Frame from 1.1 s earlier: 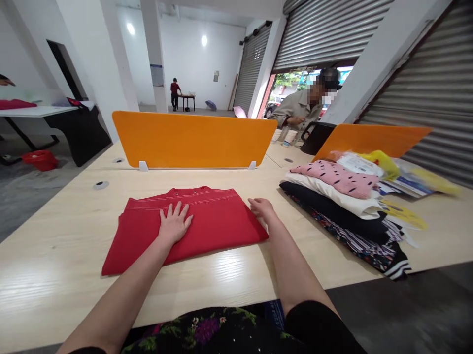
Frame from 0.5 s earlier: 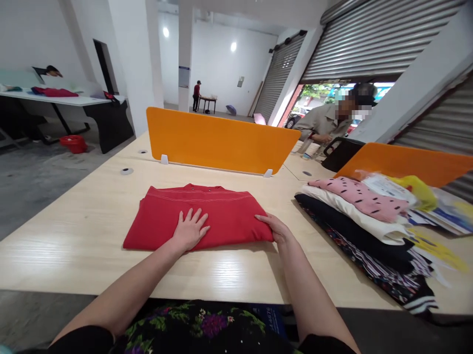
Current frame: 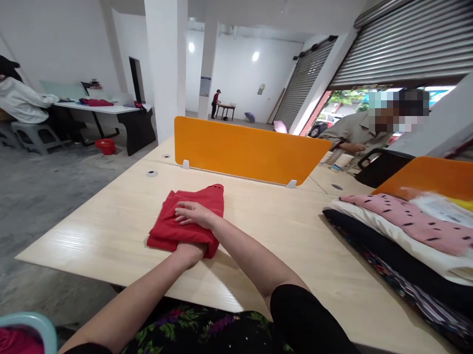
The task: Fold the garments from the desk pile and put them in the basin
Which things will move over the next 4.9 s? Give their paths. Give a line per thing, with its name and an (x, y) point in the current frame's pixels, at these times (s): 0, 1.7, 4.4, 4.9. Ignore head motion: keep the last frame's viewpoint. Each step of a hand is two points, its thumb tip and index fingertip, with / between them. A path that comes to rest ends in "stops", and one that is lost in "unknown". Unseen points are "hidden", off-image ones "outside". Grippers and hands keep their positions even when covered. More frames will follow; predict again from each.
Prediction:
red garment with white stitching: (188, 220) (185, 235) outside outside
left hand: (208, 238)/(213, 230) (151, 230)/(148, 237) outside outside
right hand: (178, 207)/(177, 201) (200, 212)/(198, 204) (59, 293)/(59, 269) (197, 253)/(197, 249)

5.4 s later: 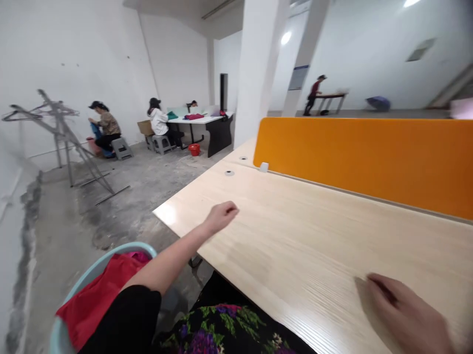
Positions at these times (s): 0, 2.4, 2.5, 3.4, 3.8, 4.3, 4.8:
pink sweater with black dashes: hidden (329, 231) (337, 244) (343, 268) (362, 273) (370, 285) (313, 249)
left hand: (236, 211)/(233, 215) (261, 202)/(264, 196) (256, 199)/(258, 194) (269, 197)/(267, 204) (273, 201)/(264, 200) (298, 253)/(302, 226) (302, 255)/(302, 228)

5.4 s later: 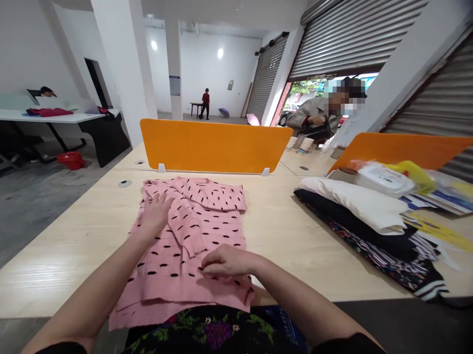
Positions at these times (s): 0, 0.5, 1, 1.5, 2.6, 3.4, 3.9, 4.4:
pink sweater with black dashes: (192, 244) (191, 244) (189, 241) (196, 240) (203, 239) (197, 233) (203, 233) (196, 241)
left hand: (168, 207)/(175, 200) (198, 228)/(200, 221) (93, 208)/(91, 205) (140, 241)/(144, 234) (210, 249)/(208, 229) (213, 249)/(217, 230) stops
right hand: (205, 259)/(206, 254) (213, 201)/(210, 201) (280, 202)/(277, 199) (252, 236)/(246, 233) (241, 235)/(239, 222) (368, 172)/(358, 170) (242, 122)/(242, 122) (225, 202)/(227, 197)

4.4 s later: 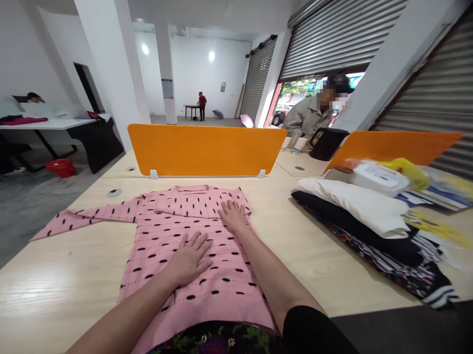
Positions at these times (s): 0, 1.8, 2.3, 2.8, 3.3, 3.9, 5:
right hand: (221, 209)/(222, 203) (213, 214)/(212, 208) (214, 213)/(212, 207) (232, 197)/(227, 196) (236, 204)/(236, 196) (214, 212)/(218, 203) (228, 242)/(227, 225)

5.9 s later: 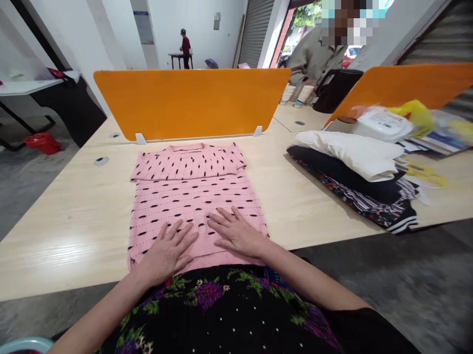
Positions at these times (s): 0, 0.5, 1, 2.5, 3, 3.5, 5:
pink sweater with black dashes: (192, 202) (192, 202) (192, 202) (190, 193) (186, 191) stops
right hand: (215, 242)/(206, 220) (269, 218)/(259, 207) (249, 231)/(238, 211) (226, 169)/(232, 172) (232, 164)/(231, 163) (213, 172)/(213, 167) (215, 175)/(215, 173)

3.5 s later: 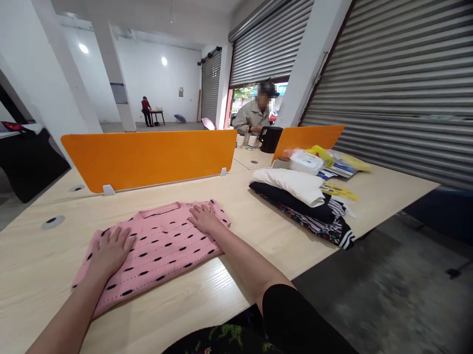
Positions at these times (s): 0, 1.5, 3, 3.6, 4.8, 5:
pink sweater with black dashes: (157, 248) (157, 248) (157, 248) (157, 248) (162, 248) (167, 246)
left hand: (130, 238)/(128, 228) (129, 243)/(127, 235) (129, 242)/(128, 234) (129, 241)/(124, 231) (105, 236)/(99, 239) (117, 236)/(113, 232)
right hand: (188, 217)/(189, 211) (191, 220)/(191, 217) (194, 218)/(191, 216) (195, 217)/(195, 210) (215, 206)/(214, 206) (225, 209)/(227, 212)

